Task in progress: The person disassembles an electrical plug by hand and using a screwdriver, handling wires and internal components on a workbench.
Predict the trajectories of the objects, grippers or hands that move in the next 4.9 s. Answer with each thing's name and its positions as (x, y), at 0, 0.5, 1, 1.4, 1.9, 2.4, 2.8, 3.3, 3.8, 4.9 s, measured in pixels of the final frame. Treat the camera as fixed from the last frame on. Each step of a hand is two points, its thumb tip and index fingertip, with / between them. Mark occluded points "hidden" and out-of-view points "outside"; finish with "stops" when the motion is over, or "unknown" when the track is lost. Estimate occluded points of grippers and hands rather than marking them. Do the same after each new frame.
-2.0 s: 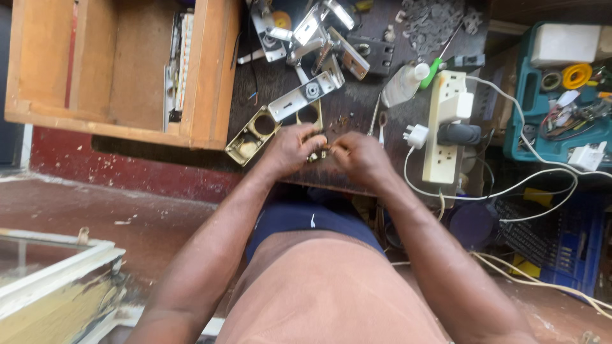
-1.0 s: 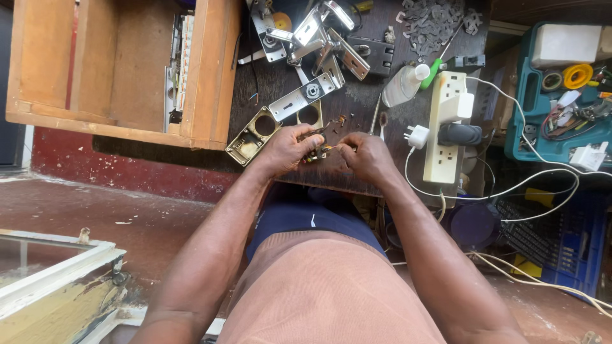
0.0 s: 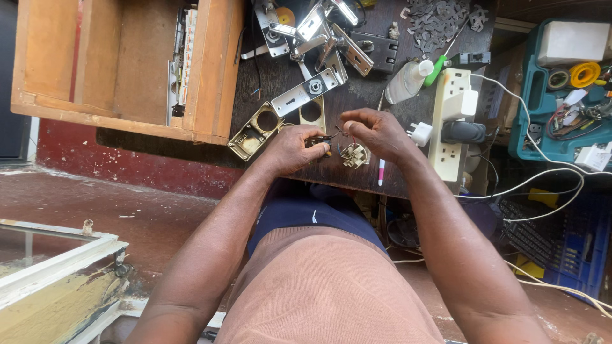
small black circuit board with yellow parts: (318, 143) (323, 141) (325, 139) (330, 143) (327, 138) (327, 135) (330, 139) (320, 136) (323, 136) (321, 128)
left hand: (326, 149)/(325, 142) (330, 145)/(323, 141) (331, 142)/(321, 142) (330, 150)/(326, 142) (331, 141)/(320, 140) (331, 138)/(322, 131) (331, 145)/(325, 136) (329, 139)/(321, 131) (329, 140)/(327, 136) (333, 129)/(328, 124)
right hand: (348, 126)/(344, 119) (335, 142)/(338, 137) (333, 142)/(337, 141) (341, 138)/(344, 137) (331, 140)/(340, 144) (333, 141)/(335, 138) (340, 141)/(343, 143) (329, 138)/(334, 141) (339, 123)/(339, 131) (333, 130)/(335, 129)

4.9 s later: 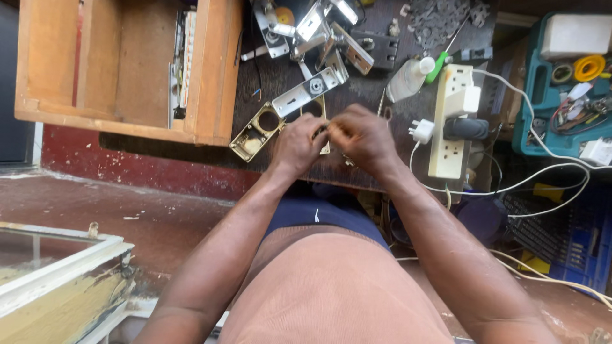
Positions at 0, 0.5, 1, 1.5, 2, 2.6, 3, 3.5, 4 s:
right hand: (334, 131)/(335, 130) (333, 132)/(336, 130) (351, 110)/(347, 113) (342, 120)/(339, 131) (347, 123)/(345, 133) (340, 134)/(340, 136) (338, 130)/(340, 130) (345, 127)/(337, 132) (348, 123)/(349, 122)

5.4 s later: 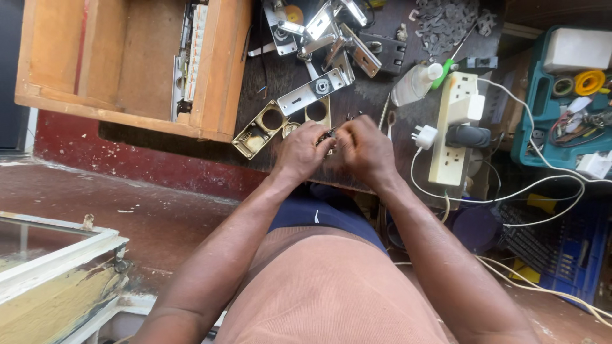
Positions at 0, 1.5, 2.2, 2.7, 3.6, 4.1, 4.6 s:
left hand: (336, 141)/(332, 130) (338, 142)/(335, 136) (341, 145)/(338, 134) (342, 141)/(343, 137) (338, 143)/(334, 135) (339, 146)/(335, 137) (339, 139)/(335, 132)
right hand: (340, 132)/(345, 132) (352, 126)/(351, 127) (363, 126)/(356, 130) (357, 129)/(358, 128) (350, 136)/(349, 143) (353, 131)/(355, 134) (338, 145)/(342, 140)

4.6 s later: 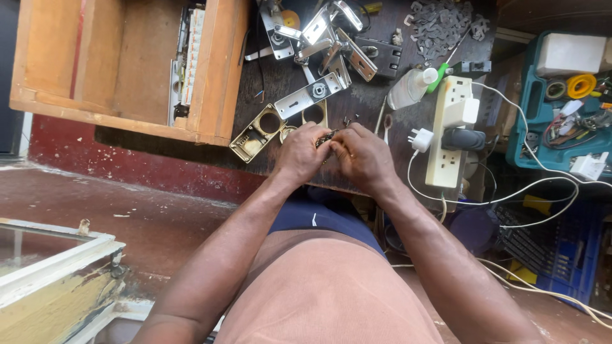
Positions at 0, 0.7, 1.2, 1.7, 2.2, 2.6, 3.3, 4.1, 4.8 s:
right hand: (336, 146)/(340, 142) (349, 127)/(347, 137) (355, 127)/(351, 133) (342, 142)/(346, 124) (336, 143)/(338, 130) (343, 130)/(344, 127) (350, 120)/(348, 126) (351, 132)/(351, 134) (344, 131)/(348, 131)

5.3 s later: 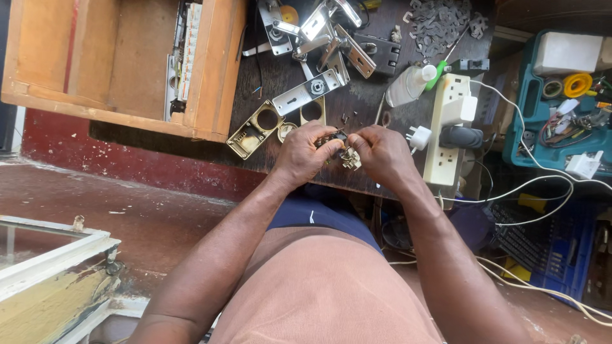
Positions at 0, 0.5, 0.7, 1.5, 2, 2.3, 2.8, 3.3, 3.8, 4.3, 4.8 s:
small black circuit board with yellow parts: (334, 140) (337, 139) (328, 128) (270, 122) stops
round cream plug body with red and blue wires: (352, 159) (352, 159) (352, 159) (352, 159) (352, 159) (361, 155) (362, 160) (355, 156) (346, 163) (341, 157) (337, 154)
short thin wire: (342, 132) (344, 134) (344, 135) (341, 135) (380, 144) (371, 161) (368, 153) (362, 142) (360, 140) (369, 138) (359, 149)
left hand: (341, 143)/(339, 134) (345, 145)/(341, 133) (334, 135)/(330, 124) (267, 130)/(254, 106) (339, 160)/(338, 142) (348, 160)/(345, 144) (353, 159)/(342, 159) (343, 148)/(336, 144) (336, 162)/(336, 149) (333, 161)/(334, 144) (333, 161)/(333, 140)
right hand: (351, 138)/(355, 139) (352, 140)/(359, 160) (351, 144)/(350, 153) (346, 136)/(345, 141) (386, 151)/(382, 149) (370, 163)/(368, 163) (368, 155)/(365, 155) (370, 144)/(364, 146) (369, 141)/(361, 146) (374, 146)/(371, 144) (369, 148)/(366, 146)

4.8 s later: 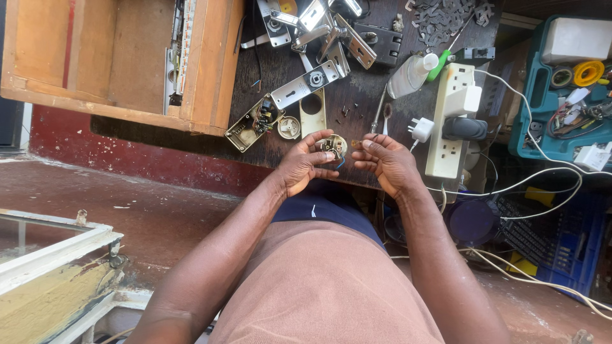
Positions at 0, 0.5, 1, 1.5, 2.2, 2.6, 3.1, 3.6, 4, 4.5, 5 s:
round cream plug body with red and blue wires: (334, 147) (333, 146) (336, 144) (337, 141) (337, 139) (339, 138) (339, 138) (340, 140) (337, 140) (329, 137) (320, 129)
left hand: (331, 155)/(331, 133) (333, 153)/(331, 131) (332, 150)/(330, 129) (323, 145)/(332, 127) (322, 141)/(330, 125) (322, 141)/(331, 125) (326, 143)/(331, 127) (331, 142)/(333, 128) (326, 140)/(330, 128) (323, 138)/(324, 125) (309, 127)/(313, 117)
right hand: (368, 141)/(365, 139) (361, 146)/(357, 138) (351, 149)/(358, 136) (347, 150)/(352, 148) (345, 149)/(348, 146) (333, 154)/(337, 151) (326, 157)/(330, 153) (322, 160)/(325, 156) (357, 159)/(360, 151) (382, 156)/(383, 151) (366, 121)/(372, 114)

